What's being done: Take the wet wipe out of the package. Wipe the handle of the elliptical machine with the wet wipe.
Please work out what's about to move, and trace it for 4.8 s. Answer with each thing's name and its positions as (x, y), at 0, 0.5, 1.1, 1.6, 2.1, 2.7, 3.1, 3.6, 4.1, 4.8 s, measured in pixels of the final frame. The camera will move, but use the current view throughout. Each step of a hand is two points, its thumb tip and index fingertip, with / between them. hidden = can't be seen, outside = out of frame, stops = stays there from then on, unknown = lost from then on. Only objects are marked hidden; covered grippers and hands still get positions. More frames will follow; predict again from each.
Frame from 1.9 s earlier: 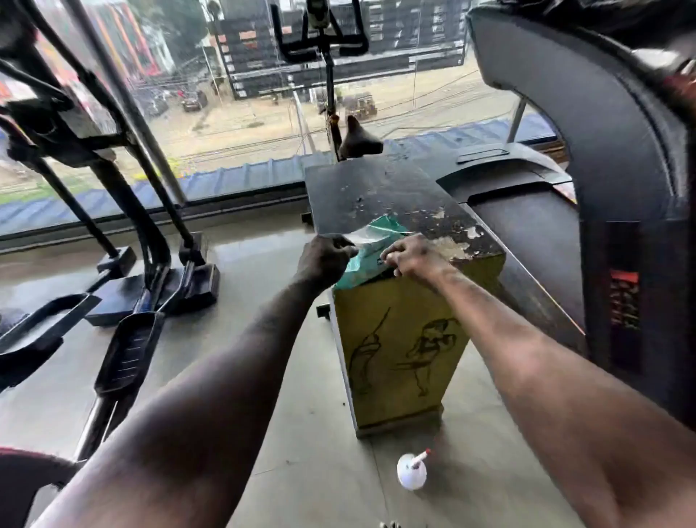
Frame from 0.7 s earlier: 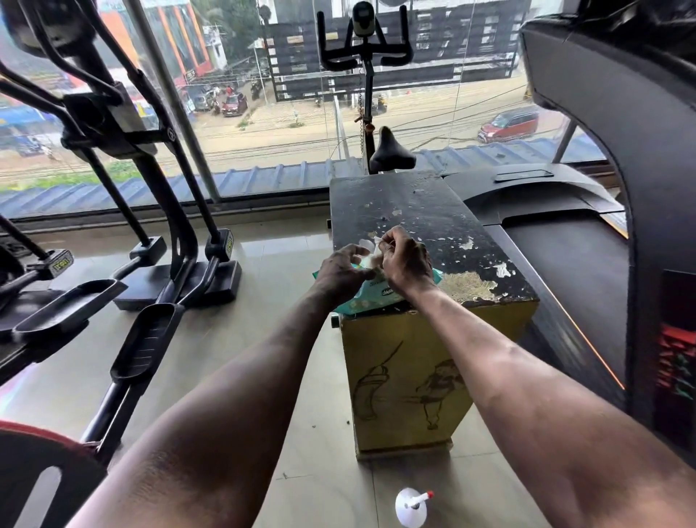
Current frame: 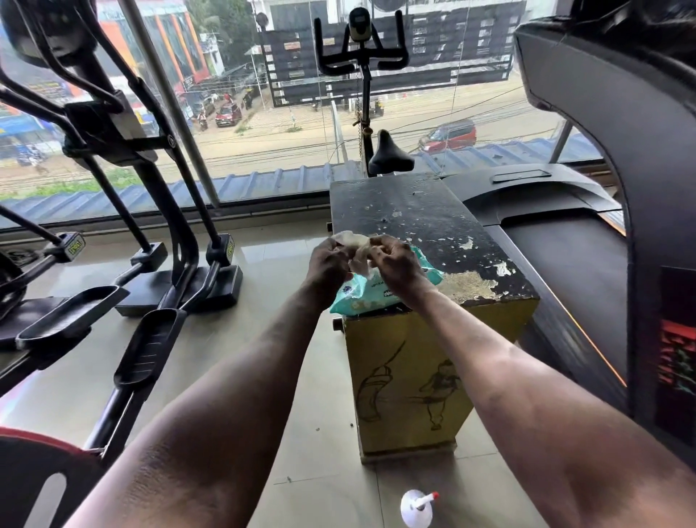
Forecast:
white wet wipe: (356, 249) (294, 205) (147, 168) (141, 104) (107, 55) outside outside outside outside outside
left hand: (354, 251)/(356, 242) (287, 213)/(284, 206) (145, 167)/(136, 164) (124, 106)/(127, 100) (110, 63)/(104, 48) outside outside outside outside outside
right hand: (362, 243)/(358, 245) (301, 212)/(300, 215) (149, 158)/(153, 162) (148, 91)/(144, 99) (99, 49)/(97, 42) outside outside outside outside outside

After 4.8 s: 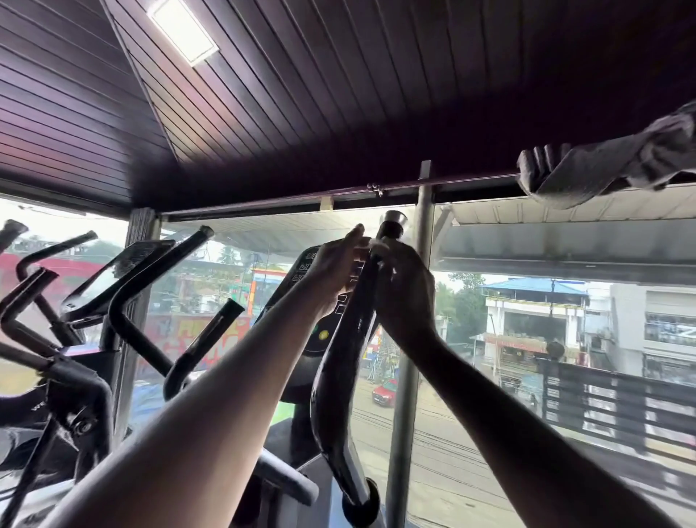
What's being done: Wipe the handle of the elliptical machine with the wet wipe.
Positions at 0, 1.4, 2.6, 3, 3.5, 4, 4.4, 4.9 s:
white wet wipe: (378, 249) (384, 298) (321, 334) (349, 323) (333, 346) (319, 366) (311, 396) (296, 413)
left hand: (361, 226)/(377, 248) (346, 259)/(362, 277) (327, 304)/(339, 310) (320, 307)/(344, 327) (333, 330)/(343, 333) (297, 334)/(321, 349) (293, 350)/(317, 364) (302, 371)/(325, 384)
right hand: (381, 268)/(365, 253) (337, 328)/(365, 280) (321, 374)/(315, 348) (330, 379)/(330, 340) (324, 354)/(332, 337) (308, 447)/(306, 394) (314, 456)/(311, 409) (299, 448)/(297, 420)

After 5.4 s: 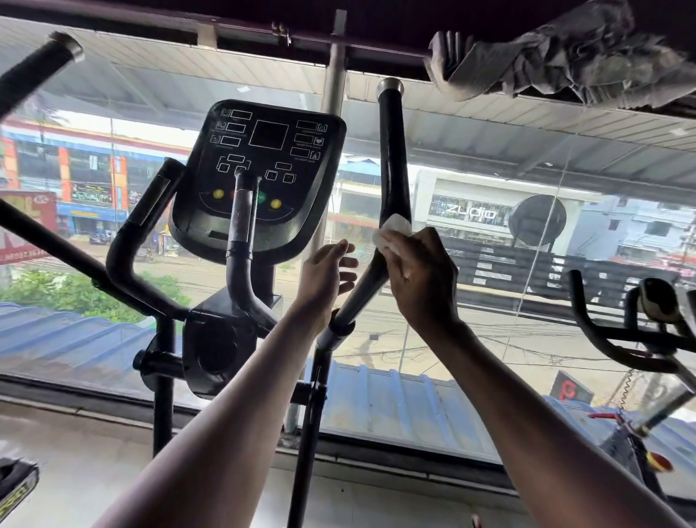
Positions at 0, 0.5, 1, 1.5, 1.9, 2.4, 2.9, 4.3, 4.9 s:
white wet wipe: (391, 232) (366, 272) (377, 280) (375, 298) (365, 311) (358, 312) (343, 317) (374, 294) (384, 293)
left hand: (344, 244)/(358, 251) (358, 269)/(366, 269) (361, 269)/(369, 253) (359, 294)/(361, 272) (359, 313)/(349, 285) (356, 322)/(346, 294) (353, 328)/(354, 314) (346, 296)/(355, 290) (356, 279)/(372, 277)
right hand: (383, 258)/(378, 242) (367, 288)/(362, 272) (391, 259)/(381, 257) (394, 252)/(377, 255) (389, 254)/(375, 259) (391, 256)/(373, 259) (392, 256)/(373, 258) (381, 298)/(367, 274) (390, 284)/(367, 287)

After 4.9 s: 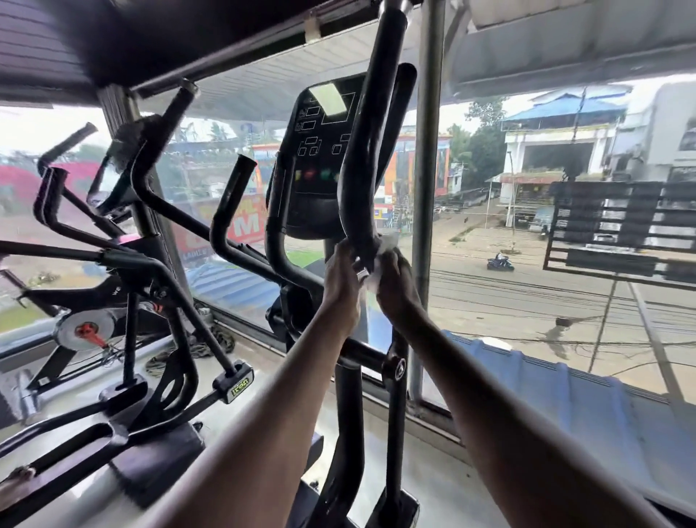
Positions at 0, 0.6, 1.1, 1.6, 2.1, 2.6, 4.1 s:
white wet wipe: (380, 261) (362, 237) (378, 249) (387, 266) (385, 282) (399, 282) (364, 199)
left hand: (354, 246)/(371, 244) (343, 226)/(361, 218) (330, 218)/(371, 217) (344, 240)/(352, 235) (356, 255)/(373, 256) (366, 263)/(357, 265) (332, 183)/(344, 184)
right hand: (381, 251)/(363, 255) (368, 224)/(353, 223) (384, 247)/(372, 256) (392, 265)/(380, 273) (397, 277)/(382, 268) (406, 281)/(387, 284) (367, 201)/(354, 199)

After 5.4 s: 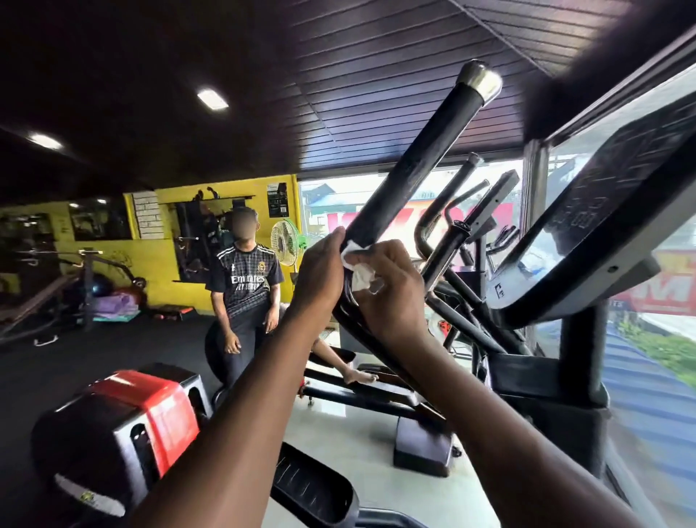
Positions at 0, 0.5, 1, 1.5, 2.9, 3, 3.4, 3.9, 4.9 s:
white wet wipe: (361, 270) (393, 198) (401, 184) (403, 187) (470, 129) (490, 93) (474, 126) (489, 69) (399, 213)
left hand: (340, 227)/(361, 248) (384, 157)/(389, 201) (391, 167)/(402, 176) (392, 169)/(389, 172) (468, 71)/(458, 127) (469, 68)/(449, 130) (464, 74)/(458, 117) (456, 76)/(457, 131) (384, 201)/(382, 213)
right hand: (358, 282)/(351, 254) (403, 208)/(398, 175) (410, 202)/(405, 166) (414, 203)/(412, 162) (476, 128)/(487, 105) (487, 106)/(497, 94) (469, 125)/(469, 113) (501, 85)/(483, 57) (402, 198)/(385, 194)

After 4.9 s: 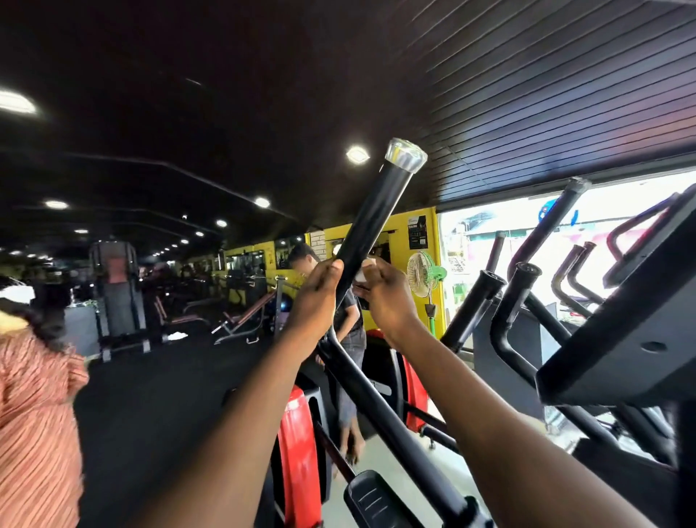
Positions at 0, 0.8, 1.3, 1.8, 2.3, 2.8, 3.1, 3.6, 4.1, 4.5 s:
white wet wipe: (364, 270) (347, 326) (328, 353) (351, 350) (399, 420) (437, 478) (421, 471) hidden hidden hidden
left hand: (338, 262)/(350, 269) (319, 311)/(331, 315) (319, 355)/(332, 346) (339, 379)/(348, 372) (382, 444)/(395, 447) (394, 453)/(427, 484) (378, 445)/(426, 465) (307, 376)/(344, 380) (294, 351)/(329, 352) (341, 399)/(379, 407)
right hand: (367, 257)/(350, 254) (341, 326)/(337, 321) (330, 357)/(319, 346) (355, 361)/(344, 347) (392, 431)/(391, 441) (420, 508)/(438, 468) (422, 507)/(420, 436) (337, 418)/(352, 345) (323, 369)/(338, 351) (372, 437)/(386, 418)

